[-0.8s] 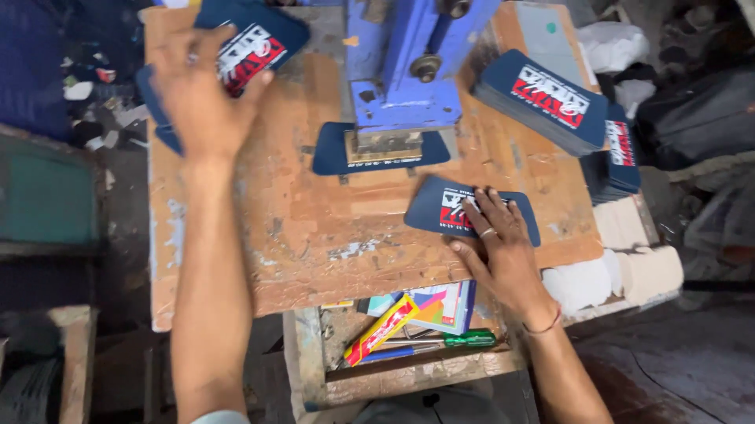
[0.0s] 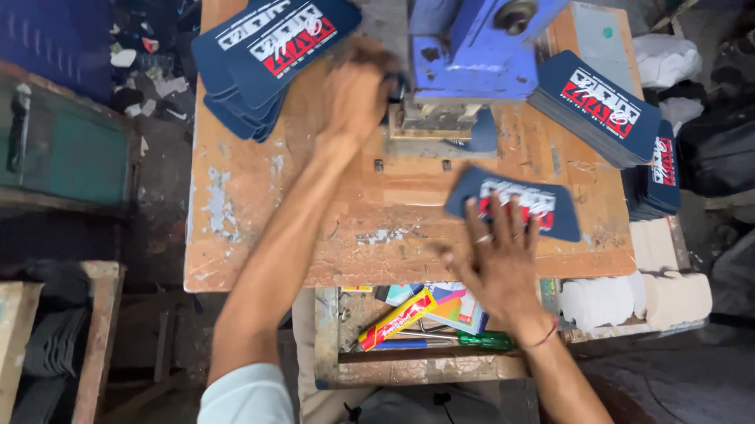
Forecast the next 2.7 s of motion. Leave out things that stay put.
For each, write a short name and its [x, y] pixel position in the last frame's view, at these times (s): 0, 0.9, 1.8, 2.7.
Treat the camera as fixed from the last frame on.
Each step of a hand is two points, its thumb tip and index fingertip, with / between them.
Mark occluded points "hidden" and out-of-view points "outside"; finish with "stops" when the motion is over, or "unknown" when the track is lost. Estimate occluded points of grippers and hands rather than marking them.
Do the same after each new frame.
navy printed fabric patch: [446, 125] [321, 18] [312, 8] [282, 41]
navy printed fabric patch: [514, 205] [428, 138] [433, 140] [448, 127]
navy printed fabric patch: [599, 102] [599, 102] [599, 102] [499, 222]
left hand: [389, 91]/[393, 80] [246, 7]/outside [230, 4]/outside [396, 94]/[397, 85]
right hand: [446, 254]/[471, 203] [392, 225]/[402, 172] [583, 168]/[581, 147] [446, 280]/[461, 228]

